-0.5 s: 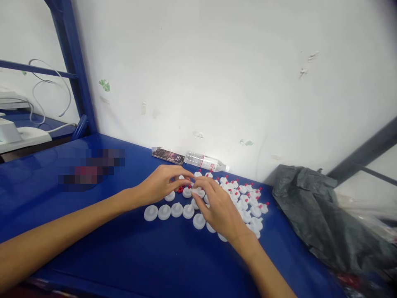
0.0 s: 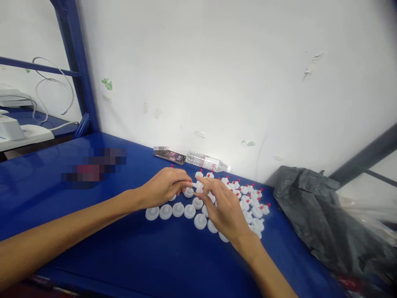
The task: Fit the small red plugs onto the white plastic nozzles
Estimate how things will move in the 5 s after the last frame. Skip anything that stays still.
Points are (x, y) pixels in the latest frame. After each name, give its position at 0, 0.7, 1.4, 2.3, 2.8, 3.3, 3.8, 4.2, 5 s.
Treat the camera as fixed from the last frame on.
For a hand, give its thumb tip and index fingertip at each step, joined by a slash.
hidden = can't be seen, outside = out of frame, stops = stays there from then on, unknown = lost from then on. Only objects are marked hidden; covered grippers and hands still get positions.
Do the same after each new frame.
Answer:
white plastic nozzle: (198, 188) (211, 180) (228, 182) hidden hidden hidden hidden hidden hidden
white plastic nozzle: hidden hidden (221, 204) (220, 203) (219, 202) (219, 188) (210, 185) (203, 189) (199, 188)
small red plug: (192, 185) (205, 178) hidden hidden hidden hidden hidden hidden hidden
left hand: (192, 182)/(188, 192) (176, 165)/(179, 165) (174, 171)/(177, 174) (172, 182)/(171, 187) (170, 183)/(170, 187) (169, 181)/(169, 185) (187, 177)/(188, 178) (194, 187)/(196, 188) (188, 182)/(190, 190)
right hand: (204, 193)/(197, 194) (211, 185)/(206, 177) (223, 180)/(217, 177) (219, 202)/(221, 200) (218, 204)/(220, 200) (219, 190)/(216, 183) (210, 191)/(207, 179) (201, 195)/(199, 182) (198, 196)/(192, 176)

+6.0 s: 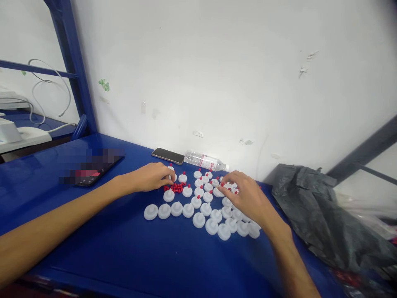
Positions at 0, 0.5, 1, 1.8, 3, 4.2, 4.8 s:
white plastic nozzle: (218, 191) (216, 202) stops
white plastic nozzle: (227, 202) (227, 202) (226, 202) (216, 181) (198, 190) (224, 201) (225, 202)
small red plug: (220, 184) (219, 196) stops
small red plug: hidden hidden hidden hidden (192, 186) (228, 196) (228, 197)
left hand: (172, 182)/(172, 184) (171, 183)/(170, 186) (170, 181)/(170, 182) (185, 179)/(190, 176) (189, 186)/(189, 193) (175, 183)/(177, 185) (170, 181)/(170, 184)
right hand: (221, 186)/(222, 187) (216, 197)/(218, 198) (226, 201)/(227, 201) (214, 185)/(211, 175) (192, 198)/(191, 180) (226, 196)/(227, 199) (236, 208)/(237, 205)

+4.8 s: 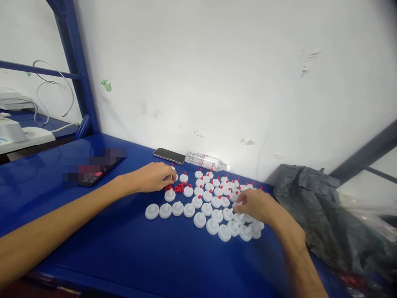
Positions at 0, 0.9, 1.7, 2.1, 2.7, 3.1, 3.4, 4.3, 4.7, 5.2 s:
white plastic nozzle: (237, 207) (224, 178) (208, 183) (208, 185) (204, 188) (202, 185) (199, 190) (201, 187) (239, 186) (236, 205)
small red plug: hidden hidden hidden hidden hidden hidden (193, 187) (193, 183) (236, 180) (238, 197)
left hand: (171, 181)/(171, 183) (168, 180)/(169, 184) (168, 178)/(169, 182) (165, 189)/(168, 187) (166, 183)/(166, 186) (182, 177)/(184, 175) (190, 189)/(192, 188) (187, 175)/(185, 180) (169, 180)/(170, 181) (167, 180)/(169, 183)
right hand: (236, 207)/(237, 205) (224, 181)/(222, 173) (207, 188)/(206, 178) (205, 190)/(204, 179) (203, 192)/(202, 182) (201, 191)/(199, 180) (197, 195)/(195, 183) (202, 190)/(198, 180) (234, 180)/(238, 184) (236, 201)/(238, 203)

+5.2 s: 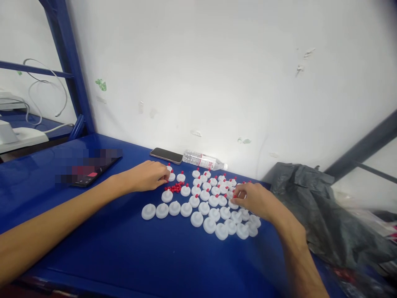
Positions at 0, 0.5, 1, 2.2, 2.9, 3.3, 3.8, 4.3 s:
white plastic nozzle: (244, 214) (244, 214) (243, 208) (197, 190) (199, 184) (197, 187) (196, 190) (228, 177)
small red plug: hidden hidden hidden hidden (190, 182) (190, 185) (205, 180) (220, 174)
left hand: (164, 180)/(166, 183) (162, 182)/(164, 184) (168, 177)/(170, 179) (181, 186)/(196, 182) (187, 185)/(190, 181) (184, 185)/(183, 191) (185, 187)/(182, 196) (169, 177)/(168, 181)
right hand: (233, 200)/(235, 202) (245, 208)/(244, 208) (244, 205)/(244, 206) (195, 195)/(192, 183) (197, 190)/(196, 175) (195, 194)/(194, 178) (193, 197)/(192, 181) (223, 177)/(221, 174)

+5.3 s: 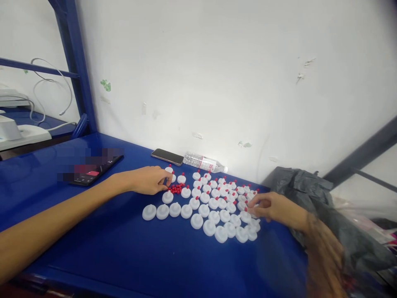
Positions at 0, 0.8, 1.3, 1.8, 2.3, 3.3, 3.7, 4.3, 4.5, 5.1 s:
white plastic nozzle: (256, 226) (256, 226) (259, 229) (265, 231) (266, 195) (200, 189) (199, 191) (200, 197) (196, 199) (245, 181)
small red plug: hidden hidden hidden hidden hidden hidden (191, 190) (191, 197) (188, 199) (237, 178)
left hand: (165, 188)/(165, 189) (167, 191)/(168, 189) (166, 186)/(166, 188) (164, 185)/(165, 187) (175, 177)/(178, 178) (185, 187)/(193, 185) (185, 190)/(190, 189) (182, 192)/(189, 200) (187, 196)/(187, 198) (174, 179)/(176, 181)
right hand: (250, 209)/(249, 212) (260, 225)/(253, 221) (262, 233)/(254, 225) (264, 228)/(261, 224) (264, 191)/(268, 192) (194, 195)/(198, 183) (192, 198)/(196, 184) (194, 209)/(194, 191) (193, 206)/(192, 192) (240, 179)/(237, 178)

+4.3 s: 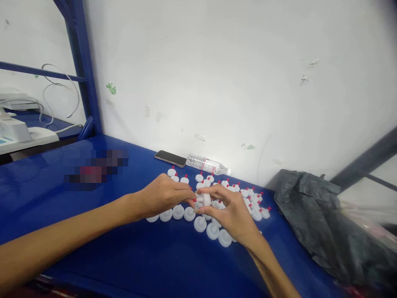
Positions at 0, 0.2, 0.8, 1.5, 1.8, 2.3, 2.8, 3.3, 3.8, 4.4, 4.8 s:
white plastic nozzle: (204, 199) (200, 201) (249, 183) (257, 197) (259, 222) (255, 224) (255, 224) hidden hidden hidden hidden
white plastic nozzle: hidden hidden (244, 219) (244, 219) (244, 219) (244, 219) (239, 205) (212, 189) (205, 196) (201, 194) (202, 194)
small red plug: (195, 199) (192, 201) (241, 180) (252, 191) (260, 211) (260, 220) (260, 220) hidden hidden hidden hidden
left hand: (186, 194)/(193, 202) (190, 198)/(191, 200) (178, 180)/(179, 182) (172, 187)/(179, 188) (173, 187)/(174, 189) (173, 185)/(176, 185) (177, 182)/(178, 182) (190, 187)/(193, 186) (194, 196)/(197, 194) (189, 189)/(191, 193) (194, 190)/(195, 193)
right hand: (198, 211)/(198, 193) (196, 208)/(196, 194) (244, 181)/(241, 180) (252, 191)/(253, 193) (256, 216)/(258, 218) (250, 213)/(249, 211) (243, 200)/(243, 204) (210, 194)/(207, 185) (198, 203)/(198, 187) (200, 204)/(196, 186) (203, 200)/(197, 187)

